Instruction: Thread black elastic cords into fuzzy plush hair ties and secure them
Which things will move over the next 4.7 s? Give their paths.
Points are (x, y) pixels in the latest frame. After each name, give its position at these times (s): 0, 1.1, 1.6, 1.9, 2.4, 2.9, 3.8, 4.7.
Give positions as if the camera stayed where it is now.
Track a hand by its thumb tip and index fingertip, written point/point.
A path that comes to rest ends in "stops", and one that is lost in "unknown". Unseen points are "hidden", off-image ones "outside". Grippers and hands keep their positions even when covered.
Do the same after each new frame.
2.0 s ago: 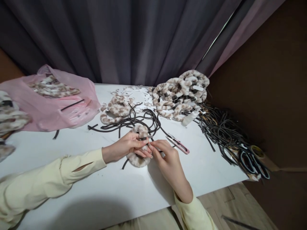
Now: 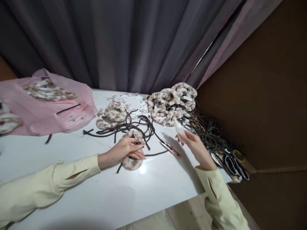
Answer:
small translucent glue bottle: (180, 130) (165, 157) stops
black elastic cord: (154, 155) (148, 155) stops
right hand: (178, 132)/(177, 135) (158, 153)/(161, 157) (157, 153)/(161, 157) stops

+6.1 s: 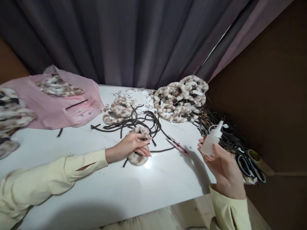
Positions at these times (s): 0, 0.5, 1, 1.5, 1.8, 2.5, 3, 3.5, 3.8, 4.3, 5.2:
small translucent glue bottle: (212, 141) (191, 126) stops
pink thread snips: (179, 146) (179, 146) (179, 146) (178, 137) (173, 155) (160, 155) (160, 155) (158, 152) (158, 151) (157, 149) (156, 146)
black elastic cord: (160, 151) (160, 151) (161, 151) (163, 144) (163, 144) (163, 145) (163, 145) (164, 145) (164, 145) (166, 144) (170, 142)
left hand: (153, 141)/(152, 140) (153, 141)/(151, 140) (151, 140)/(152, 138) (151, 142)/(155, 141) (150, 142)/(155, 141) (149, 145)/(156, 145) (150, 145)/(156, 146) (151, 143)/(152, 146) (152, 142)/(153, 143) (154, 141)/(153, 142) (153, 138)/(151, 141)
right hand: (210, 141)/(204, 138) (184, 130)/(188, 126) (184, 140)/(187, 140) (182, 139)/(178, 140) (168, 155)/(169, 154) (157, 157)/(156, 157) (158, 156)/(156, 158) (157, 156)/(155, 156) (160, 156)/(156, 153) (160, 151)/(157, 149) (154, 147)/(153, 150)

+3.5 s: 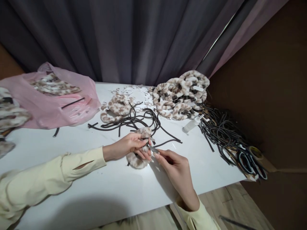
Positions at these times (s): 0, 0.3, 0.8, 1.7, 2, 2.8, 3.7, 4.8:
fuzzy white and brown plush hair tie: (140, 149) (140, 148) (139, 148) (140, 144) (139, 142) (139, 142) (138, 141) (138, 153)
pink thread snips: (156, 151) (156, 150) (155, 148) (154, 145) (151, 142) (155, 144) (153, 142) (180, 146)
black elastic cord: (163, 143) (163, 143) (166, 142) (170, 140) (168, 141) (170, 140) (171, 140) (161, 144)
left hand: (150, 142)/(151, 145) (151, 140)/(152, 142) (153, 140)/(152, 141) (151, 137)/(150, 139) (150, 135)/(148, 137) (150, 134)/(148, 138) (149, 132)/(147, 136) (151, 138)/(146, 144)
right hand: (156, 155)/(154, 154) (159, 155)/(155, 152) (159, 150)/(156, 147) (153, 146)/(152, 148) (152, 146)/(151, 143) (155, 146)/(154, 145) (152, 143)/(153, 148) (176, 146)/(179, 143)

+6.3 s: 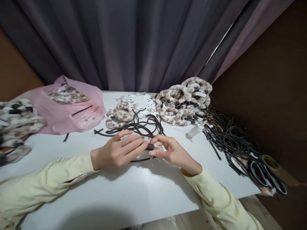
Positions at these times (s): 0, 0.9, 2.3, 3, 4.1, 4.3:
fuzzy white and brown plush hair tie: (145, 146) (147, 141) (144, 156) (147, 152) (143, 148) (142, 148)
black elastic cord: (141, 160) (148, 148) (150, 169) (149, 149) (147, 173) (147, 173)
left hand: (140, 150)/(148, 148) (139, 151)/(148, 148) (142, 142)/(141, 150) (147, 144)/(140, 156) (146, 134)/(136, 154) (145, 129)/(138, 146)
right hand: (148, 152)/(152, 148) (149, 149)/(148, 148) (151, 145)/(156, 158) (153, 151)/(158, 161) (152, 146)/(152, 145) (152, 148)/(150, 147)

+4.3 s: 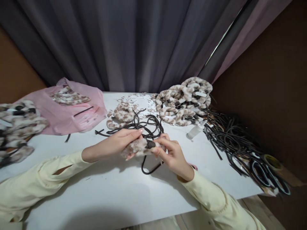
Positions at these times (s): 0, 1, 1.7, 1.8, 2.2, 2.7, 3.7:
fuzzy white and brown plush hair tie: (142, 148) (137, 161) (136, 154) (136, 153) (135, 157) (147, 144) (150, 147)
pink thread snips: (193, 167) (193, 167) (193, 167) (193, 167) (180, 163) (186, 157) (160, 161)
black elastic cord: (147, 172) (145, 176) (147, 178) (147, 176) (149, 178) (152, 165) (149, 164)
left hand: (145, 129)/(138, 145) (140, 148)/(117, 151) (149, 139)/(136, 149) (148, 135)/(144, 134) (141, 145)/(140, 140) (144, 137)/(142, 137) (149, 147)/(143, 151)
right hand: (152, 148)/(150, 147) (139, 151)/(133, 141) (209, 136)/(208, 142) (201, 150)/(205, 156) (183, 165)/(179, 160) (187, 159)/(182, 159) (157, 160)/(159, 161)

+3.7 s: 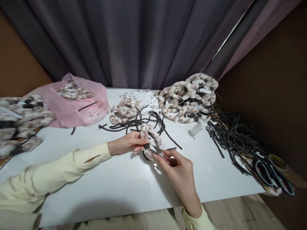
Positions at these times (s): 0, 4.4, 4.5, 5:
fuzzy white and brown plush hair tie: (152, 142) (112, 131) (107, 129) (72, 105)
pink thread snips: (161, 155) (205, 160) stops
black elastic cord: (150, 158) (83, 173) (83, 173) (83, 163)
left hand: (150, 142)/(145, 146) (132, 121)/(130, 117) (127, 118)/(125, 116) (66, 95)/(61, 94)
right hand: (158, 155)/(160, 156) (157, 175)/(164, 178) (150, 170)/(152, 173) (83, 165)/(84, 163)

